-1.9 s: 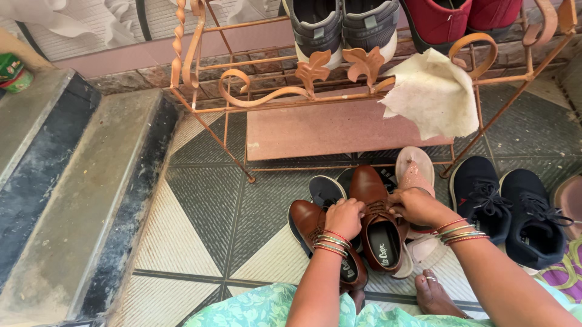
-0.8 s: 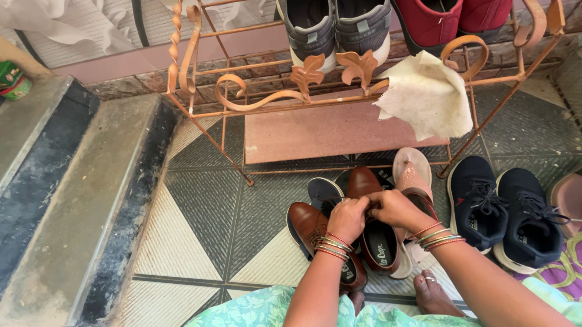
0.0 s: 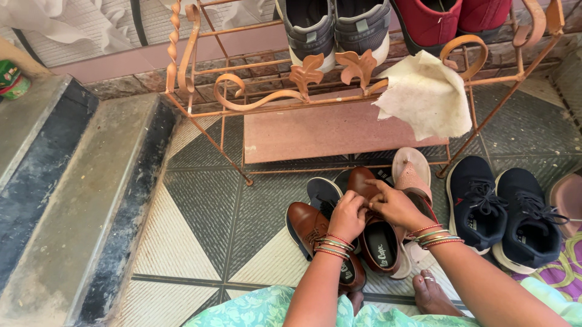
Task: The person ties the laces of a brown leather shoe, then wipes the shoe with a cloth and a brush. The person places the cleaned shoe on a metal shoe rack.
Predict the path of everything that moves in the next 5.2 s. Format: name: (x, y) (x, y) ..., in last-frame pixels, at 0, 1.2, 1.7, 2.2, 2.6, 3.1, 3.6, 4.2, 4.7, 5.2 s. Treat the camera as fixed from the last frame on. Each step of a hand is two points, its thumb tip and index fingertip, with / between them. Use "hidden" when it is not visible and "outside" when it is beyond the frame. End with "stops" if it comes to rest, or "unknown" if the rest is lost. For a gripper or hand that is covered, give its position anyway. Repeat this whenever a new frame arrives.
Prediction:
right hand: (371, 206)/(368, 182) (374, 202)/(371, 187) (373, 213)/(368, 207) (375, 208)/(375, 206) (376, 209)/(373, 203) (374, 210)/(373, 203) (370, 212)/(369, 205) (379, 209)/(390, 205) (417, 188)/(434, 197) (372, 202)/(377, 183)

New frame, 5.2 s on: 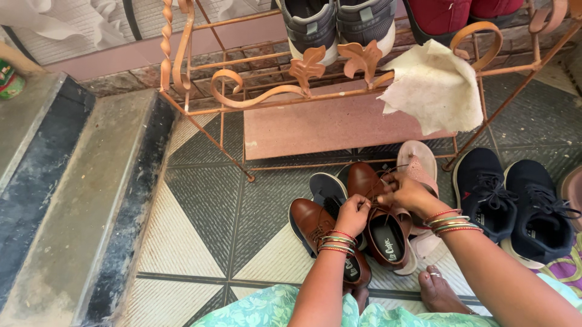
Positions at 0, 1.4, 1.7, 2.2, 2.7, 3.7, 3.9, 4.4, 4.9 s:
right hand: (378, 199)/(383, 179) (388, 181)/(388, 182) (389, 185)/(391, 184) (388, 190)/(392, 189) (375, 217)/(369, 187) (384, 198)/(382, 184) (377, 213)/(379, 197) (449, 140)/(454, 130) (457, 127)/(468, 117)

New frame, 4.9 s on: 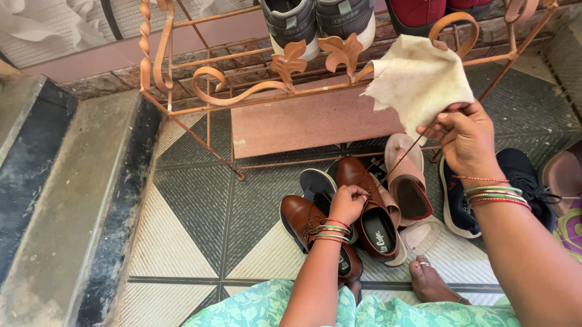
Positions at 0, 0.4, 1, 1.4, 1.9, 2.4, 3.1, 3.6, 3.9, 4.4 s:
left hand: (367, 196)/(365, 195) (369, 200)/(367, 197) (366, 196)/(366, 196) (365, 198)/(363, 196) (367, 198)/(364, 196) (366, 197)/(358, 183) (366, 199)/(357, 185) (367, 198)/(355, 183) stops
right hand: (443, 117)/(453, 107) (413, 121)/(419, 115) (371, 189)/(376, 192) (371, 194)/(370, 193) (373, 198)/(368, 198) (372, 199)/(367, 199) (372, 191)/(365, 198) (375, 194)/(368, 199) (376, 192)/(376, 190) (379, 196)/(378, 192)

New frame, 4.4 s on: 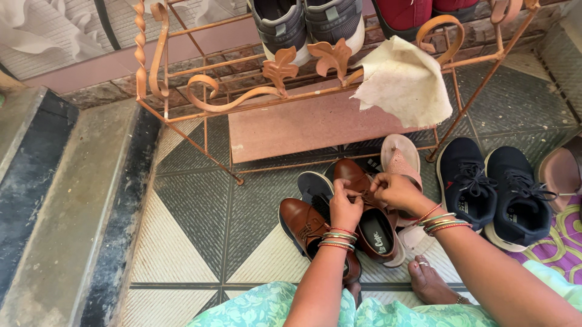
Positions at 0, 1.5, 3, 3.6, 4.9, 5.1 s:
right hand: (375, 196)/(374, 192) (366, 211)/(370, 202) (379, 220)/(384, 217) (375, 192)/(379, 188) (371, 213)/(390, 211) (378, 202)/(377, 202)

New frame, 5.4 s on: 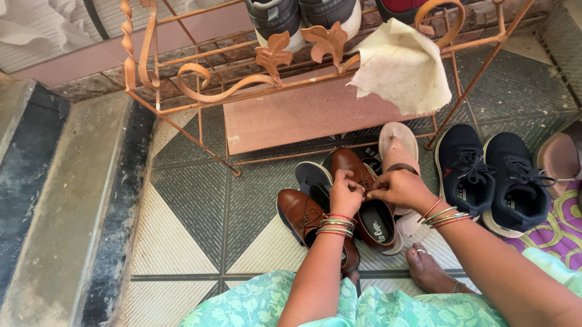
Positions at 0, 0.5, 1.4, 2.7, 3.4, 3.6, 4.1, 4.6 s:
right hand: (372, 197)/(378, 192) (375, 200)/(379, 196) (369, 177)/(369, 172) (373, 190)/(369, 184) (373, 194)/(379, 194) (377, 193)/(382, 192) (375, 203)/(370, 190) (379, 191)/(373, 185)

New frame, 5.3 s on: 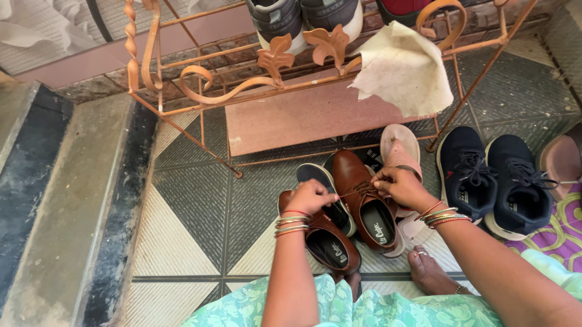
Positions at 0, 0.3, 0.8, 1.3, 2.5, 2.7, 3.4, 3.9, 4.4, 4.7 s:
left hand: (334, 200)/(324, 203) (345, 188)/(345, 193) (357, 187)/(347, 185) (360, 190)/(360, 188) (358, 187)/(356, 188) (358, 186)/(357, 188) (354, 187)/(359, 186) (363, 192)/(359, 187) (361, 189)/(358, 186) (335, 198)/(338, 193)
right hand: (376, 184)/(373, 183) (376, 183)/(374, 182) (375, 184)/(372, 184) (376, 190)/(370, 186) (366, 194)/(363, 183) (369, 194)/(367, 188) (370, 192)/(370, 186) (370, 188)/(365, 183) (364, 194)/(358, 183) (366, 192)/(364, 186)

